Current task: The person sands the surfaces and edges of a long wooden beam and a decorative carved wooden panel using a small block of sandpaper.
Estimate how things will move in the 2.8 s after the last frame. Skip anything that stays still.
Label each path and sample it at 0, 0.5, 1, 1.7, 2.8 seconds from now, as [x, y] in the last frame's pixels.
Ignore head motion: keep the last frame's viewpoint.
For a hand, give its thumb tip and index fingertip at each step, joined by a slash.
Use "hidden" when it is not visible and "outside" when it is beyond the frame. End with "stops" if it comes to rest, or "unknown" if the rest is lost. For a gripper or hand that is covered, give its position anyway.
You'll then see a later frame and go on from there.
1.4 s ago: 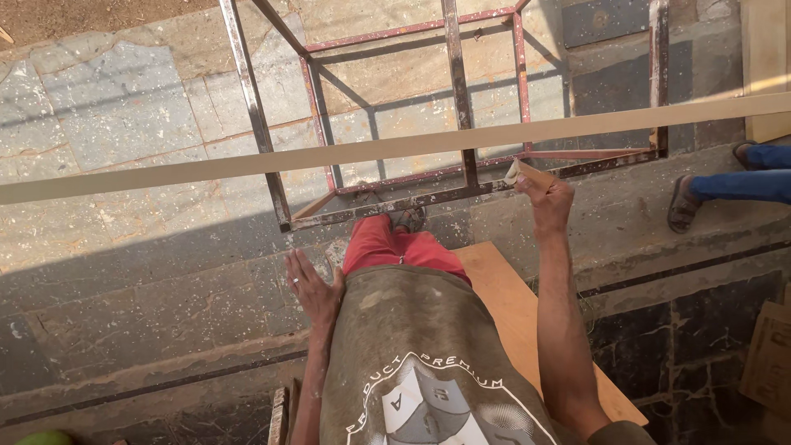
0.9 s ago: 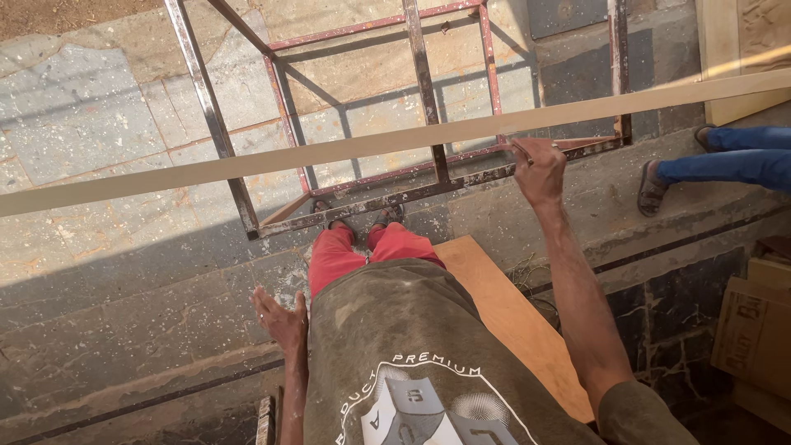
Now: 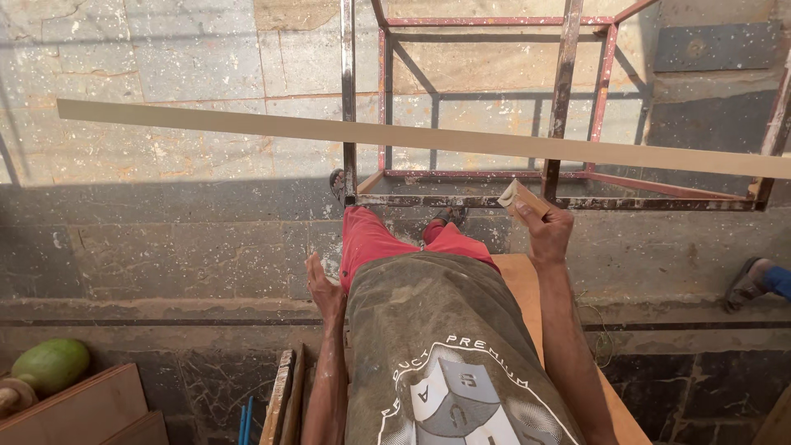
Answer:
long wooden beam: [457, 141] [457, 141] [460, 167] [447, 152] [437, 141]
small sandpaper block: [523, 200] [471, 161] [511, 151] [401, 216] [355, 252]
left hand: [342, 270]/[313, 250] [294, 152]/[273, 94] [303, 138]/[282, 121] [276, 158]/[262, 115] [187, 149]/[155, 97]
right hand: [523, 203]/[523, 190] [474, 172]/[468, 151] [508, 152]/[514, 143] [401, 215]/[406, 210] [358, 252]/[362, 249]

